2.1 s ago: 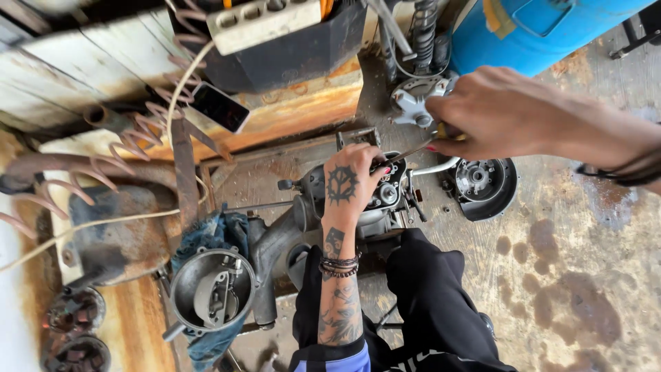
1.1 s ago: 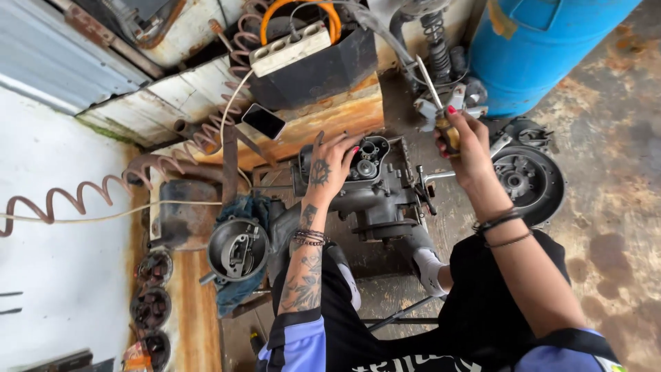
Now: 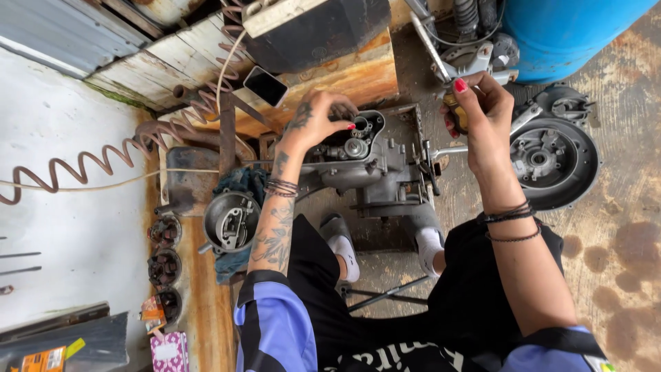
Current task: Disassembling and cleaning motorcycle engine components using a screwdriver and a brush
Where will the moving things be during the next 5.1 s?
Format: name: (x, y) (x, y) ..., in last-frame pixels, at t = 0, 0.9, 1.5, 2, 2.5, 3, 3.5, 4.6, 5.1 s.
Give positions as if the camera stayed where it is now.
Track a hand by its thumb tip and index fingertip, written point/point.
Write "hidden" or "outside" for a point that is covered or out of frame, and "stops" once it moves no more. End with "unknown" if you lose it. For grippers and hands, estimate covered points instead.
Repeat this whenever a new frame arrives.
yellow and black handled screwdriver: (452, 101) (403, 78) (349, 72) (344, 75) (340, 76) (346, 74) (379, 72) (364, 79) (384, 68)
left hand: (355, 128)/(356, 115) (343, 102)/(341, 85) (357, 108)/(354, 93) (365, 108)/(361, 96) (368, 108)/(363, 97) (370, 108)/(364, 99) (373, 111)/(369, 103) (370, 104)/(367, 94) (379, 103)/(377, 89)
right hand: (455, 85)/(450, 91) (419, 71)/(436, 56) (348, 57)/(359, 30) (333, 64)/(345, 43) (335, 68)/(341, 43) (344, 68)/(350, 38) (375, 83)/(388, 59) (362, 58)/(387, 53) (382, 40)/(409, 55)

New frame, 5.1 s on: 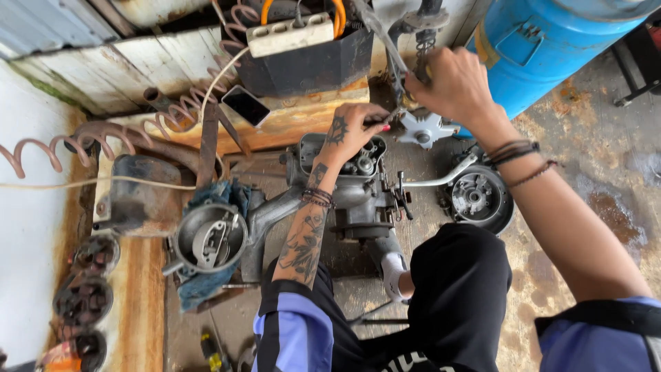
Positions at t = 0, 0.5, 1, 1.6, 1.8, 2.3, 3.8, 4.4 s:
yellow and black handled screwdriver: (407, 100) (402, 93) (405, 85) (407, 94) (405, 95) (402, 98) (399, 103) (405, 100)
right hand: (409, 78)/(431, 93) (388, 89)/(406, 77) (409, 53)/(405, 72) (416, 56)/(407, 82) (417, 56)/(408, 83) (401, 74)/(397, 90) (398, 71)/(399, 88) (408, 69)/(406, 88)

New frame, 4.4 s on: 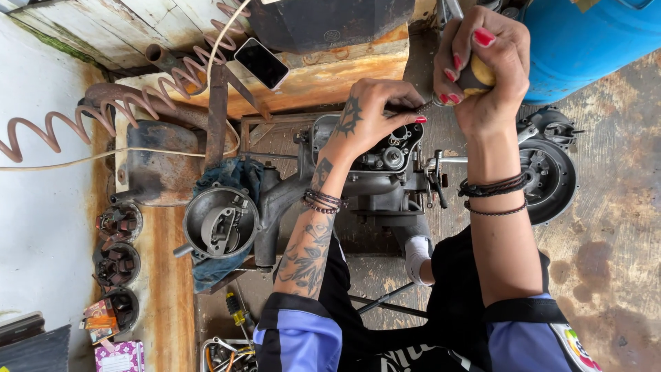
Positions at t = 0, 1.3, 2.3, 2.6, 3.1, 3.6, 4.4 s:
yellow and black handled screwdriver: (461, 85) (555, 147) (593, 156) (578, 153) (555, 127) (472, 157) (439, 170)
left hand: (428, 121)/(424, 107) (394, 131)/(398, 120) (374, 122)/(379, 108) (386, 131)/(385, 122) (385, 128)/(376, 119) (334, 127)/(335, 124) (319, 135)/(319, 130)
right hand: (473, 38)/(464, 64) (631, 102)/(607, 123) outside/(650, 136) outside/(637, 133) (592, 92)/(591, 94) (465, 157)/(485, 144) (435, 183)/(437, 162)

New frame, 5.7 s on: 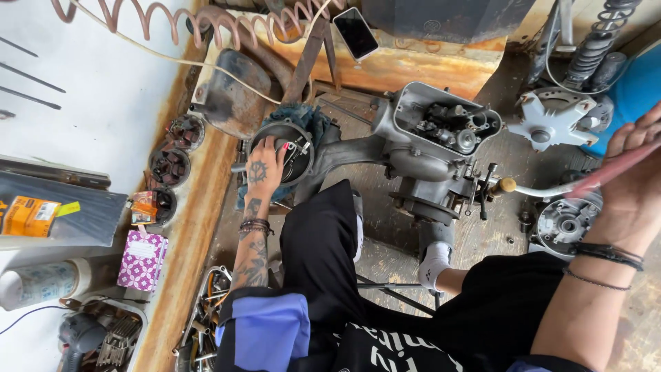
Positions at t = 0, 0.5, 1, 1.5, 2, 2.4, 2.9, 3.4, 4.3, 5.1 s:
silver gear selector assembly: (286, 158) (345, 121) (443, 149) (447, 156) (449, 154) (440, 155) (442, 157) (433, 149) (445, 134) (433, 138)
pink-handled brush: (611, 169) (608, 153) (500, 167) (470, 174) (488, 163) (464, 181) (511, 156) (520, 154) (506, 155) (459, 166)
left hand: (285, 144)/(274, 143) (322, 94)/(351, 85) (431, 118)/(442, 131) (428, 122)/(433, 135) (441, 113)/(451, 131) (425, 116)/(436, 132) (421, 124)/(438, 133) (420, 106)/(435, 122) (423, 115)/(455, 113) (416, 132)/(428, 115)
right hand: outside (622, 135)/(633, 110) (495, 174)/(495, 163) (466, 179)/(469, 173) (476, 176)/(480, 170) (458, 186)/(462, 180) (503, 160)/(509, 157) (507, 159)/(523, 147) (496, 171)/(519, 141) (465, 181)/(460, 165)

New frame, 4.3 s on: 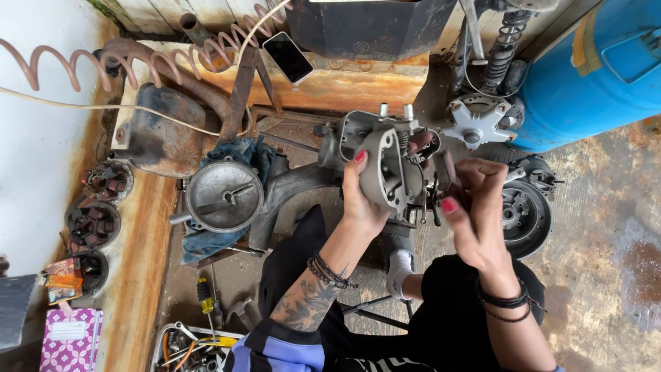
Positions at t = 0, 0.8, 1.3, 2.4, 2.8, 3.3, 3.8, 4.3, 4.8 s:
silver gear selector assembly: (390, 167) (379, 175) (408, 183) (374, 162) (383, 173) (358, 167) (369, 152) (387, 174) (398, 182)
pink-handled brush: (450, 184) (409, 203) (443, 189) (400, 203) (422, 184) (412, 212) (429, 201) (439, 205) (422, 225)
left hand: (366, 152)/(396, 143) (361, 172)/(371, 150) (408, 170)/(415, 166) (350, 147)/(383, 140) (388, 171)/(366, 138) (317, 143)/(377, 132) (326, 145)/(380, 123) (344, 152)/(409, 147) (369, 168)/(373, 153)
right hand: (444, 202)/(460, 168) (418, 217)/(410, 202) (445, 191)/(444, 187) (406, 218)/(409, 207) (415, 204)/(422, 199) (413, 217)/(410, 209) (436, 213)/(433, 195) (432, 219)/(450, 205) (419, 231)/(438, 218)

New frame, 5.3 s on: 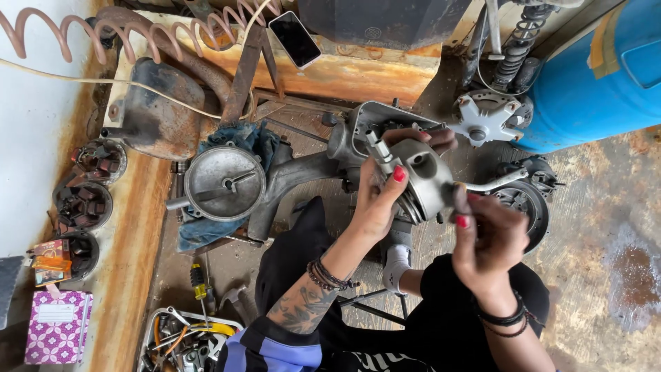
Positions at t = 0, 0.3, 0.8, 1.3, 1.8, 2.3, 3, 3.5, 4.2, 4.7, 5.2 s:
silver gear selector assembly: (418, 180) (378, 162) (387, 157) (403, 160) (398, 169) (374, 160) (388, 168) (405, 177) (406, 191) (402, 178) (383, 172)
pink-handled brush: (462, 207) (423, 210) (432, 207) (441, 206) (437, 212) (428, 205) (426, 200) (446, 206) (457, 214) (433, 216) (421, 216)
left hand: (404, 172)/(421, 139) (359, 152)/(383, 120) (347, 140)/(395, 117) (345, 141)/(390, 128) (388, 184)/(406, 134) (335, 148)/(376, 124) (395, 158)/(396, 131) (412, 165)/(420, 140) (386, 150)/(425, 130) (418, 152)/(392, 120) (364, 143)/(370, 118)
right hand: (466, 213)/(479, 207) (425, 216)/(428, 203) (436, 213)/(433, 197) (444, 213)/(450, 197) (436, 215)/(440, 204) (428, 209)/(427, 203) (423, 205)/(434, 199) (452, 204)/(460, 199) (450, 227)/(463, 217) (427, 227)/(440, 215) (410, 221)/(424, 211)

